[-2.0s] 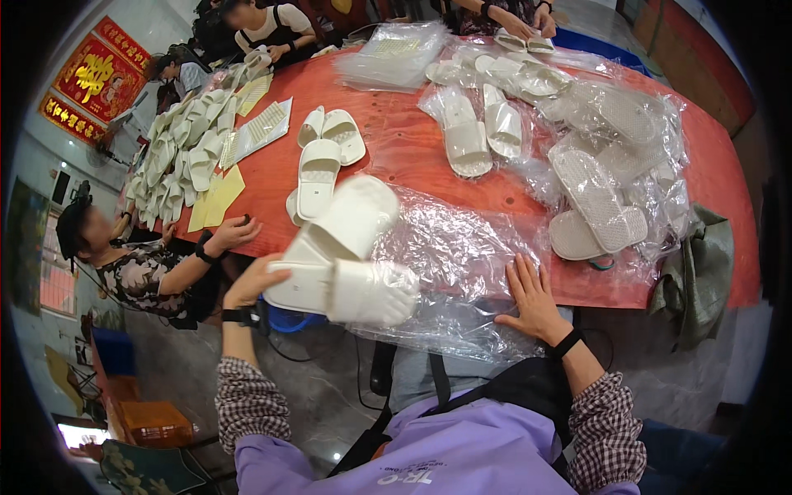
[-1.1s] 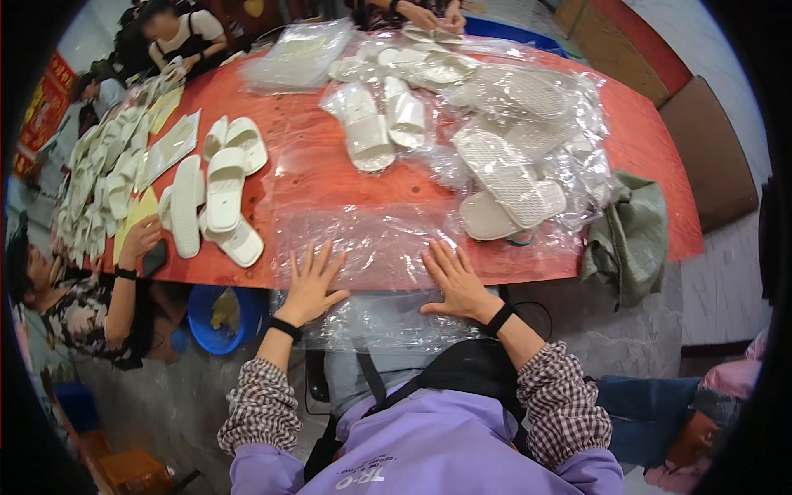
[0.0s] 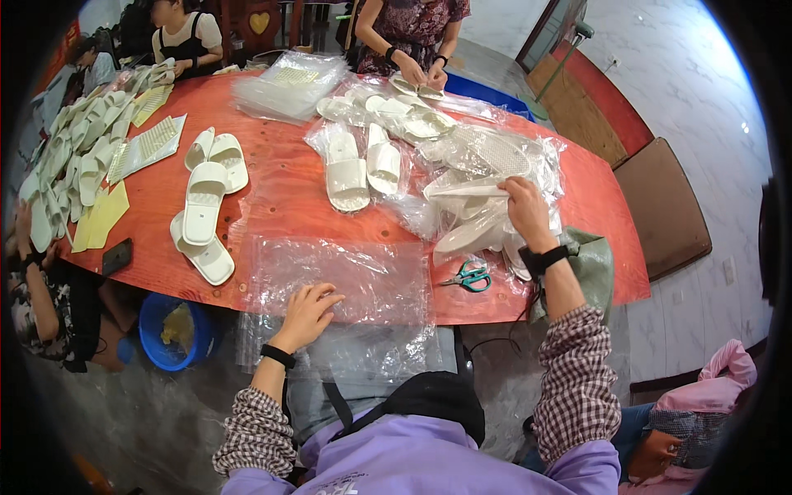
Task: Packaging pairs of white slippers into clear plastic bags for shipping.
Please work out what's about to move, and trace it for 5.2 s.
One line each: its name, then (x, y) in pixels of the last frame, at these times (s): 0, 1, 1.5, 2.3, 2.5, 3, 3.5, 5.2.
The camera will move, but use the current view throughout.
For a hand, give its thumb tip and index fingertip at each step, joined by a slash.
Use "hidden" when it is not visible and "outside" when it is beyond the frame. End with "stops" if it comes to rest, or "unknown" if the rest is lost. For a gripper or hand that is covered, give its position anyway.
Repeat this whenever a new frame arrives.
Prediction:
pair of white slippers: (473, 210) (444, 170) (353, 313) (357, 299) (357, 299) (357, 299) (357, 299) (342, 305)
clear plastic bag: (475, 213) (463, 162) (350, 307) (343, 304) (332, 305) (342, 304) stops
left hand: (330, 316)/(341, 298) (331, 310)/(339, 294) (300, 269)/(315, 273) (281, 284)/(282, 271) (266, 283)/(267, 281) (272, 314)/(270, 300) (257, 302)/(248, 296) (300, 308)/(300, 305)
right hand: (515, 200)/(503, 183) (440, 198)/(438, 194) (448, 264)/(442, 259) (420, 250)/(421, 239) (408, 292)/(410, 281) (424, 361)/(418, 347) (429, 358)/(427, 350) (384, 338)/(389, 280)

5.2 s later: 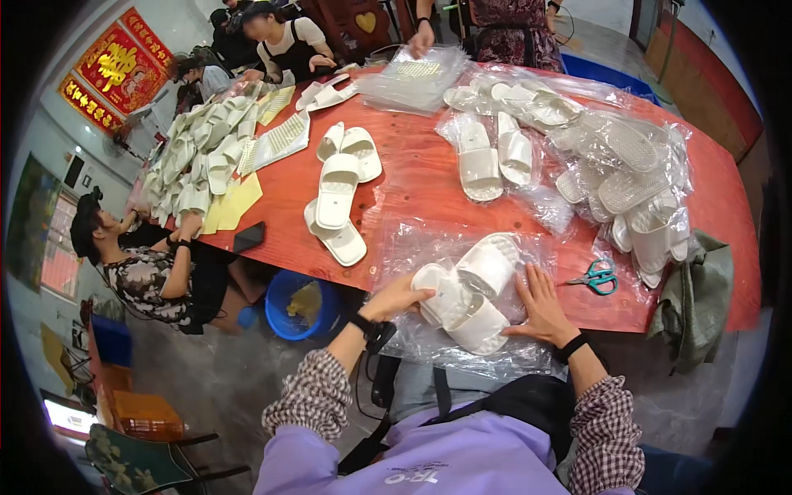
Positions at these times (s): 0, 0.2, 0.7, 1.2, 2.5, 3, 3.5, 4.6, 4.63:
pair of white slippers: (468, 295) (396, 295) (332, 183) (303, 202) stops
pair of white slippers: (495, 153) (495, 153) (495, 153) (495, 153) (495, 153) (495, 153) (495, 153) (469, 254) (474, 267)
clear plastic bag: (491, 151) (491, 151) (491, 151) (491, 151) (491, 151) (491, 151) (491, 151) (458, 259) (459, 270)
left hand: (425, 293)/(426, 291) (356, 298)/(358, 287) (319, 221)/(307, 201) (541, 419)/(560, 403) (449, 277)/(455, 242) (453, 275)/(455, 245) (469, 308)/(475, 278) (456, 305)/(464, 284) (454, 303)/(462, 283)
right hand: (503, 333)/(516, 274) (508, 333)/(520, 275) (506, 333)/(517, 275) (512, 327)/(516, 276) (506, 330)/(518, 274) (510, 333)/(521, 276) (518, 190)/(513, 196) (549, 233)/(541, 237) (545, 255)/(540, 255)

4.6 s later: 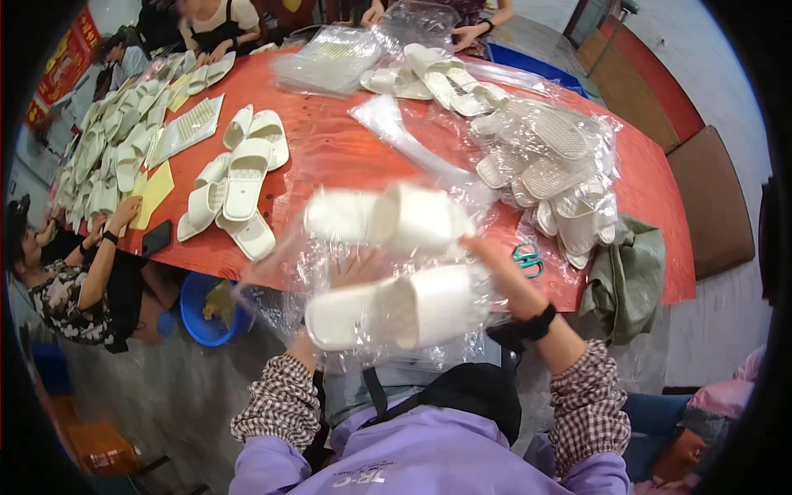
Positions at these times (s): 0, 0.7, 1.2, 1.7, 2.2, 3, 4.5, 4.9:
pair of white slippers: (394, 262) (385, 282) (387, 291) (393, 288) (393, 288) (389, 297) (252, 185) (270, 179)
clear plastic bag: (377, 266) (378, 284) (374, 284) (376, 283) (375, 286) (380, 290) (369, 290) (379, 286)
left hand: (373, 297)/(379, 275) (293, 240)/(323, 238) (310, 250)/(322, 243) (308, 268)/(302, 241) (314, 284)/(320, 273) (327, 306)/(331, 268) (217, 209)/(191, 194) (394, 304)/(389, 263)
right hand: (470, 246)/(464, 245) (459, 255)/(469, 239) (461, 232)/(456, 233) (456, 267)/(471, 247) (455, 331)/(471, 278) (433, 327)/(442, 260) (431, 330)/(433, 267) (436, 328)/(440, 265)

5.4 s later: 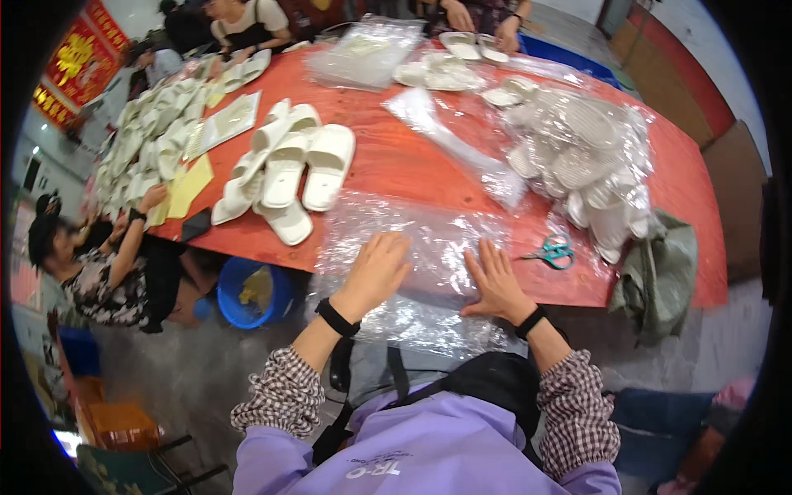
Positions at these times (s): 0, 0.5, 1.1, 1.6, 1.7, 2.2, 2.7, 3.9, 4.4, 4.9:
pair of white slippers: (573, 120) (573, 120) (567, 117) (505, 93) (424, 159) (411, 269) (427, 264) (428, 275) (435, 280) (439, 281)
clear plastic bag: (573, 120) (573, 120) (573, 118) (506, 100) (424, 166) (403, 258) (416, 259) (415, 272) (411, 273) (419, 274)
right hand: (465, 315)/(470, 252) (547, 208)/(548, 199) (603, 129)/(605, 138) (522, 164)/(507, 137) (512, 239)/(479, 225) (499, 255)/(478, 231) (498, 239)/(495, 221) (497, 273)/(491, 248) (495, 278)/(492, 245) (496, 280)/(495, 244)

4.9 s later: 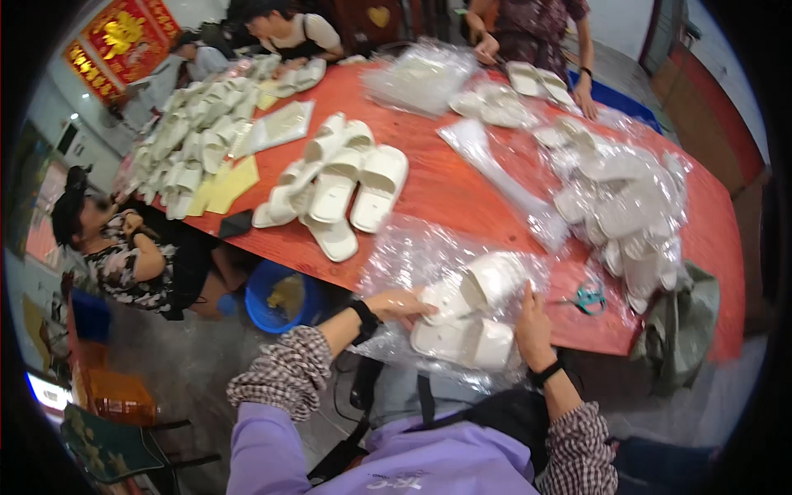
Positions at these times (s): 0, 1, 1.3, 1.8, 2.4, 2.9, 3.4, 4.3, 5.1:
pair of white slippers: (470, 312) (290, 268) (298, 218) (470, 290) (443, 306) (445, 301) (443, 304) (448, 311) (447, 301)
teal-handled scissors: (584, 301) (584, 301) (584, 301) (584, 301) (584, 301) (578, 295) (574, 293) (491, 272) (597, 303)
left hand: (438, 309)/(431, 303) (253, 293)/(251, 280) (249, 277)/(245, 248) (443, 332)/(441, 317) (412, 347)/(416, 351) (455, 301)/(462, 289) (456, 255)/(458, 252) (455, 253)/(452, 250) (357, 185)/(363, 182)
right hand: (525, 316)/(529, 280) (468, 362)/(462, 308) (467, 357)/(462, 304) (468, 357)/(472, 306) (556, 309)/(552, 294) (591, 310)/(588, 289) (587, 301)/(588, 287) (499, 280)/(503, 257) (607, 312)/(613, 293)

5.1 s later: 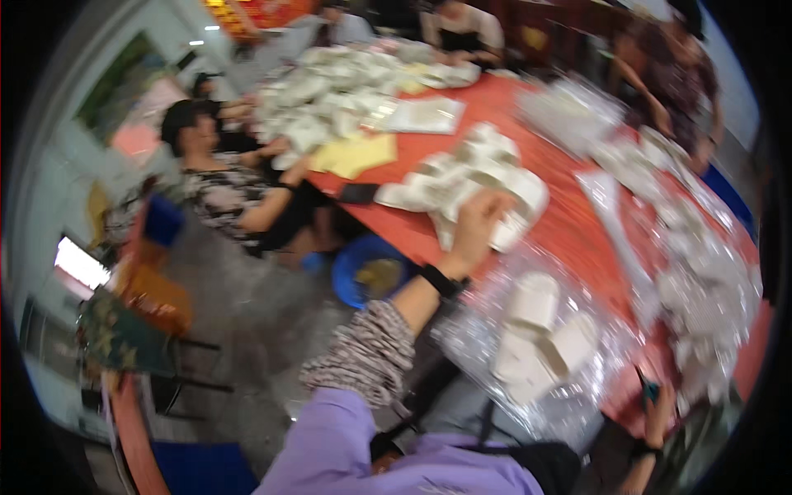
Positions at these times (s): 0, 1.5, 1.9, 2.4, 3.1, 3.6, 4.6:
left hand: (505, 204)/(510, 203) (507, 359)/(515, 337) (534, 347)/(539, 312) (515, 357)/(538, 326) (533, 367)/(538, 337) (541, 405)/(562, 383) (485, 408)/(489, 403)
right hand: (651, 401)/(663, 385) (643, 323)/(644, 314) (637, 315)/(639, 313) (645, 319)/(646, 321) unknown

